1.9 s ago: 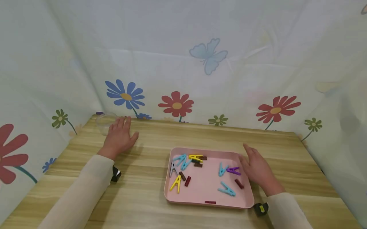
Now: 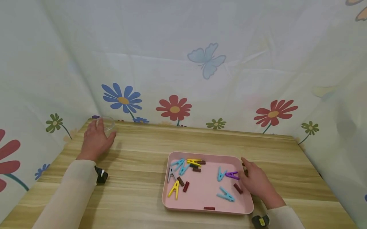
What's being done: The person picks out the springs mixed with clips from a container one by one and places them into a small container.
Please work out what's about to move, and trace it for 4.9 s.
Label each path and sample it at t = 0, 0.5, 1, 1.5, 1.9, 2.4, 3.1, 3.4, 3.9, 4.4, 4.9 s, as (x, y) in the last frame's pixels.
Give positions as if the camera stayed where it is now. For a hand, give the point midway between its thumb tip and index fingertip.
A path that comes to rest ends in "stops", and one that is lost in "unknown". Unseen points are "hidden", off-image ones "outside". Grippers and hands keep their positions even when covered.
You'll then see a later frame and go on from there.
small clear round plastic container: (105, 126) (105, 126) (105, 127) (104, 126) (103, 126) (104, 126) (105, 128) (106, 130) (110, 133) (115, 135) (118, 137)
left hand: (106, 125) (103, 123) (100, 122) (98, 123) (99, 123) (101, 123) (101, 126) (103, 128) (106, 131) (111, 132) (115, 134)

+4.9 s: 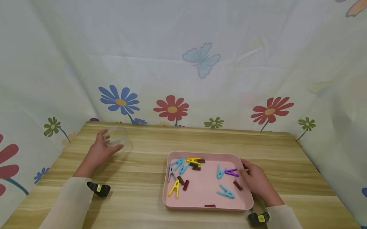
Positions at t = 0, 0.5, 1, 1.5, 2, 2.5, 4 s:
small clear round plastic container: (116, 138) (120, 140) (125, 141) (134, 147) (141, 154) (145, 160) (149, 165)
left hand: (113, 136) (117, 137) (123, 139) (132, 146) (139, 153) (143, 158) (148, 162)

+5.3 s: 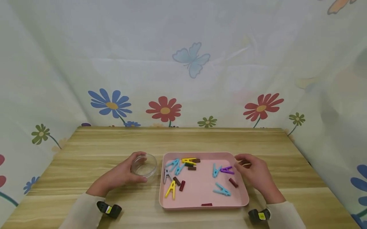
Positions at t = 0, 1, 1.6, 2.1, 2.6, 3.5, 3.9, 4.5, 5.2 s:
dark red spring: (233, 183) (233, 183) (233, 183) (233, 183) (233, 183) (228, 182) (226, 183) (224, 179) (220, 176)
right hand: (230, 159) (224, 168) (223, 173) (222, 176) (223, 180) (221, 183) (219, 184) (217, 180) (212, 177)

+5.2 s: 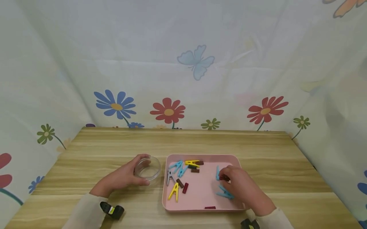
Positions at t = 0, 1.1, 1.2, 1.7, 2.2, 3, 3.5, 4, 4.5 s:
dark red spring: (224, 178) (206, 174) (205, 173) (200, 172) (196, 171) (187, 171) (181, 170) (176, 170) (172, 169)
right hand: (215, 179) (200, 175) (199, 175) (193, 173) (190, 172) (181, 172) (175, 171) (170, 170) (165, 170)

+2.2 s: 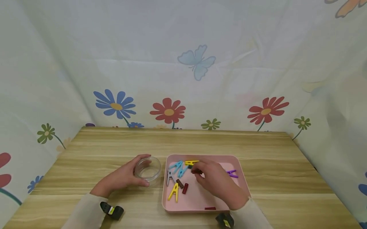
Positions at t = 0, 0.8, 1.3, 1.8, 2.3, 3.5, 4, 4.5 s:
dark red spring: (196, 171) (187, 171) (181, 171) (176, 170) (172, 170) (162, 169) (157, 169) (153, 172)
right hand: (190, 172) (181, 172) (174, 171) (170, 170) (164, 171) (156, 170) (152, 169) (149, 172)

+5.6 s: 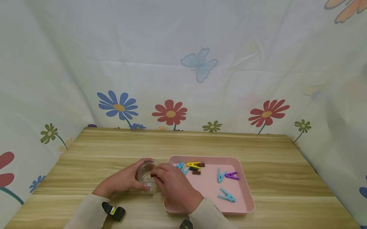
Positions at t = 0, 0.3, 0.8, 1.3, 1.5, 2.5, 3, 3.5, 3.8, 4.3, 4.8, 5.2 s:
dark red spring: (154, 175) (153, 175) (145, 175) stops
right hand: (149, 174) (149, 174) (150, 174) (150, 173) (152, 173) (157, 170) (161, 168) (167, 166) (170, 167) (175, 167) (179, 164) (183, 166)

